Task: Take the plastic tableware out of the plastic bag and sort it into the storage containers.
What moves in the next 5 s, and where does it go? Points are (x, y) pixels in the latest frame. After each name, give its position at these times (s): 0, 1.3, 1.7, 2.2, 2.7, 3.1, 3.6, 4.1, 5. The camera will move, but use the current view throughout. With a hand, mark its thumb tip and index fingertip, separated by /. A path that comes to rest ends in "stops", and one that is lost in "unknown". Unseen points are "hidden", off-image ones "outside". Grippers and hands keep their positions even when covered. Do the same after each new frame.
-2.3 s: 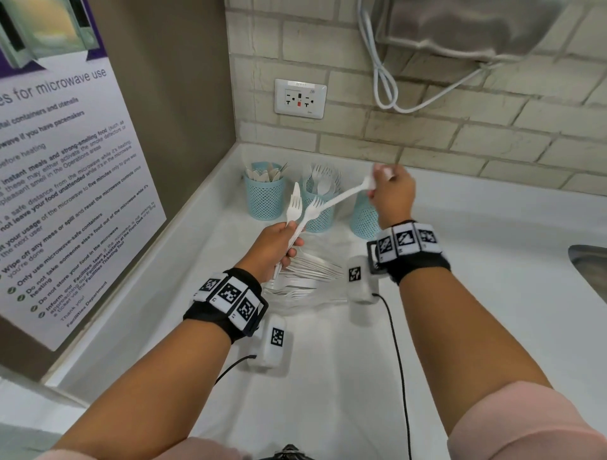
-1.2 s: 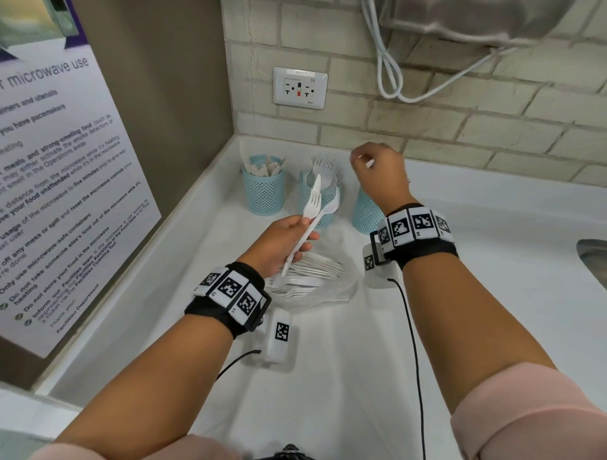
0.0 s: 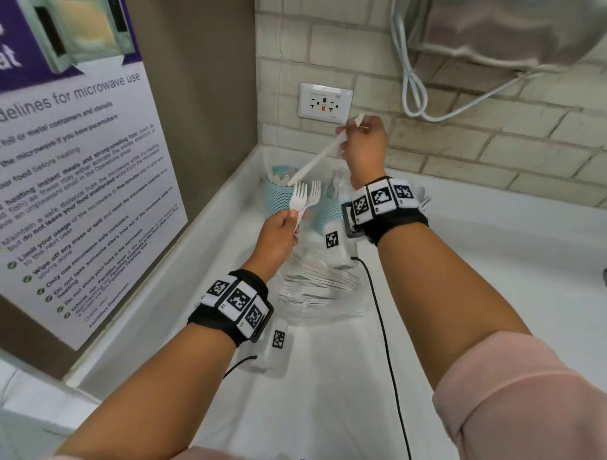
clear plastic bag of cutlery: (319, 286) (319, 286) (319, 286) (319, 286) (319, 286) (319, 286) (318, 279) (304, 287) (303, 298)
pair of white plastic forks: (299, 214) (300, 212) (309, 223) (316, 216) (317, 233) (381, 161) (336, 186) hidden hidden
left hand: (292, 209)/(307, 216) (298, 212)/(305, 225) (314, 227)/(316, 224) (314, 217)/(324, 231) (320, 214)/(335, 243) (305, 227)/(298, 221) (289, 265)/(296, 258) (276, 255)/(289, 243) (279, 262)/(291, 244)
right hand: (351, 122)/(350, 124) (296, 201)/(310, 184) (321, 206)/(326, 204) (335, 201)/(328, 195) (322, 208)/(316, 201) (401, 148)/(403, 139) (343, 190)/(337, 180) (315, 275)/(318, 260) (310, 288)/(307, 283)

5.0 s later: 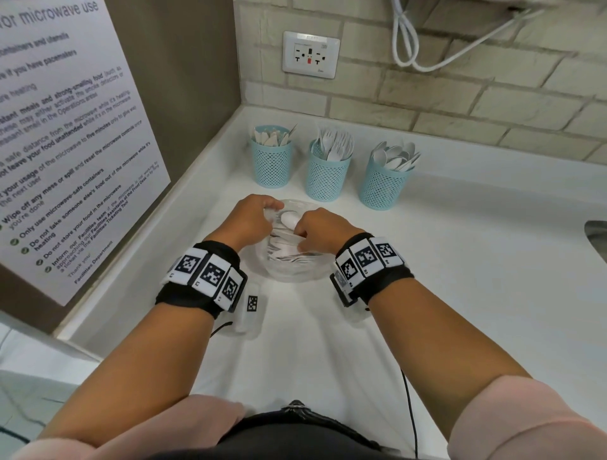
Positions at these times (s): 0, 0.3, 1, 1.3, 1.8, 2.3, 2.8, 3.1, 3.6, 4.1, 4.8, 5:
clear plastic bag of cutlery: (292, 248) (292, 249) (295, 243) (295, 245) (298, 246) (309, 246) stops
bunch of white plastic spoons: hidden hidden (301, 219) (303, 215) (305, 207) (332, 168) (317, 189) (313, 194) (316, 198) (385, 139) (402, 136) (388, 142)
bunch of white plastic knives: hidden hidden hidden hidden hidden (322, 180) (308, 197) (297, 196) (301, 201) (318, 199) (318, 189) (318, 190)
left hand: (268, 222)/(280, 205) (270, 221)/(281, 206) (264, 220)/(282, 200) (265, 221)/(282, 200) (270, 218)/(279, 201) (317, 184)/(324, 197) (321, 193)/(332, 206) (316, 205)/(324, 200) (315, 212)/(320, 208) (321, 207)/(328, 201) (322, 191)/(329, 188) (319, 189)/(329, 187)
right hand: (301, 247)/(297, 242) (300, 251)/(300, 237) (308, 231)/(319, 229) (300, 233)/(319, 229) (299, 212)/(305, 217) (321, 148)/(314, 151) (304, 167)/(295, 174) (313, 164)/(308, 168) (324, 165)/(320, 158) (420, 120)/(418, 115) (421, 113)/(411, 111) (398, 147)/(394, 147)

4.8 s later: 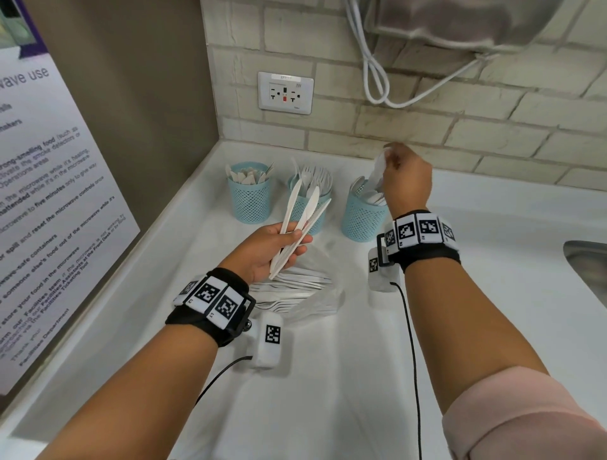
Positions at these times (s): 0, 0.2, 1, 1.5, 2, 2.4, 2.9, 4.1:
clear plastic bag of cutlery: (299, 288) (299, 288) (299, 288) (299, 288) (299, 288) (280, 286) (279, 290) (270, 298)
bunch of white plastic spoons: (378, 173) (366, 177) hidden hidden hidden hidden hidden hidden
bunch of white plastic knives: (297, 230) (296, 232) (286, 234) (283, 229) (282, 146) (262, 160) hidden hidden
left hand: (300, 232)/(307, 229) (297, 230)/(307, 228) (287, 231)/(300, 228) (280, 215)/(306, 238) (245, 201)/(244, 210) (248, 260)/(264, 256) (255, 264)/(265, 253) (247, 272)/(264, 247)
right hand: (395, 152)/(386, 149) (375, 182)/(372, 181) (306, 209)/(304, 197) (285, 201)/(288, 191) (298, 114)/(304, 111) (267, 136)/(263, 143) (273, 163)/(267, 168) (282, 315)/(280, 287)

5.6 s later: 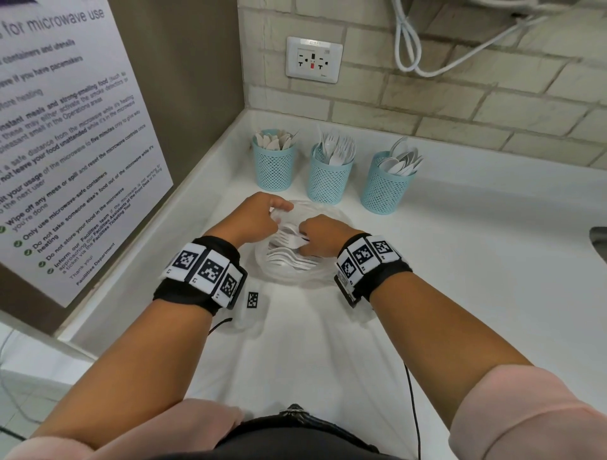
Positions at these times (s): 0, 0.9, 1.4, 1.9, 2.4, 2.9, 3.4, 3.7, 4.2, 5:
few white plastic forks: hidden (327, 185) (313, 190) (314, 207) (305, 203) (307, 201) (314, 195) (362, 126) (328, 151) hidden
bunch of white plastic spoons: hidden (314, 183) (298, 187) (290, 198) (285, 195) (287, 194) (286, 189) (280, 184) (281, 184) (295, 189)
left hand: (273, 222)/(292, 206) (301, 207)/(295, 189) (313, 193)/(322, 211) (302, 203)/(318, 202) (291, 187)/(305, 204) (300, 192)/(317, 200) (298, 189)/(312, 197) (289, 185)/(301, 189) (286, 184)/(296, 181) (296, 180)/(312, 185)
right hand: (294, 251)/(307, 244) (310, 192)/(305, 188) (296, 180)/(297, 199) (314, 188)/(313, 180) (313, 181)/(319, 179) (312, 179)/(313, 180) (324, 168)/(327, 158) (393, 107)/(387, 99) (336, 141)/(333, 142) (311, 146)/(306, 147)

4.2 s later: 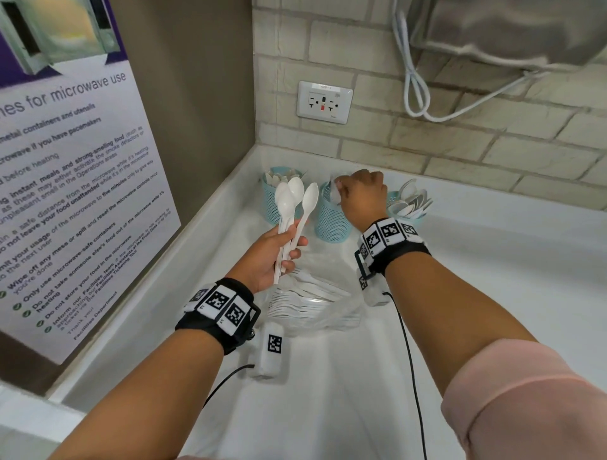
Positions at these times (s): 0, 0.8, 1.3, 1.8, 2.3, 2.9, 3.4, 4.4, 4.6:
clear plastic bag of cutlery: (313, 300) (313, 300) (313, 300) (313, 300) (313, 300) (313, 300) (315, 296) (301, 300) (294, 298)
bunch of white plastic spoons: (288, 226) (303, 232) (303, 236) (305, 239) (318, 233) (340, 221) (423, 181) hidden hidden
left hand: (294, 227)/(304, 222) (304, 224)/(320, 229) (308, 233)/(323, 228) (308, 233)/(321, 235) (310, 226)/(320, 240) (318, 226)/(327, 242) (286, 273)/(297, 264) (273, 267)/(285, 251) (270, 272)/(284, 247)
right hand: (345, 183)/(341, 182) (320, 189)/(315, 189) (337, 193)/(324, 194) (328, 213)/(321, 207) (338, 206)/(328, 208) (349, 202)/(358, 189) (441, 160)/(450, 143) (305, 288)/(302, 285) (298, 303)/(301, 274)

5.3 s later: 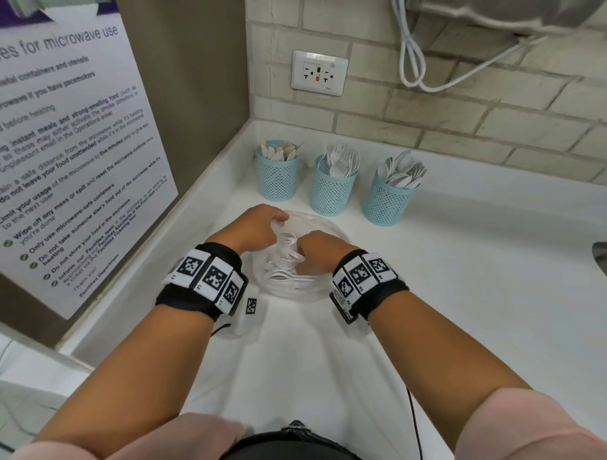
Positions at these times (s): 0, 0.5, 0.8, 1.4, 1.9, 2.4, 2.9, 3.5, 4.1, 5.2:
clear plastic bag of cutlery: (292, 263) (293, 260) (293, 261) (302, 261) (304, 267) (304, 267) (304, 267) (304, 267) (304, 267) (298, 257)
bunch of white plastic forks: hidden (295, 241) (295, 245) (329, 216) (324, 198) (316, 200) (328, 196) (324, 199) (326, 193) hidden
left hand: (267, 235)/(286, 215) (268, 235)/(287, 212) (270, 234)/(288, 213) (273, 183)/(287, 194) (321, 198)/(333, 213) (315, 205)/(323, 211) (322, 200)/(328, 219) (310, 204)/(319, 223) (302, 190)/(314, 215) (267, 225)/(283, 215)
right hand: (295, 268)/(306, 261) (311, 249)/(318, 252) (293, 261)/(297, 255) (306, 216)/(304, 232) (318, 175)/(299, 182) (315, 182)/(296, 182) (320, 178)/(315, 194) (337, 163)/(312, 191) (328, 175)/(327, 175) (310, 205)/(303, 211)

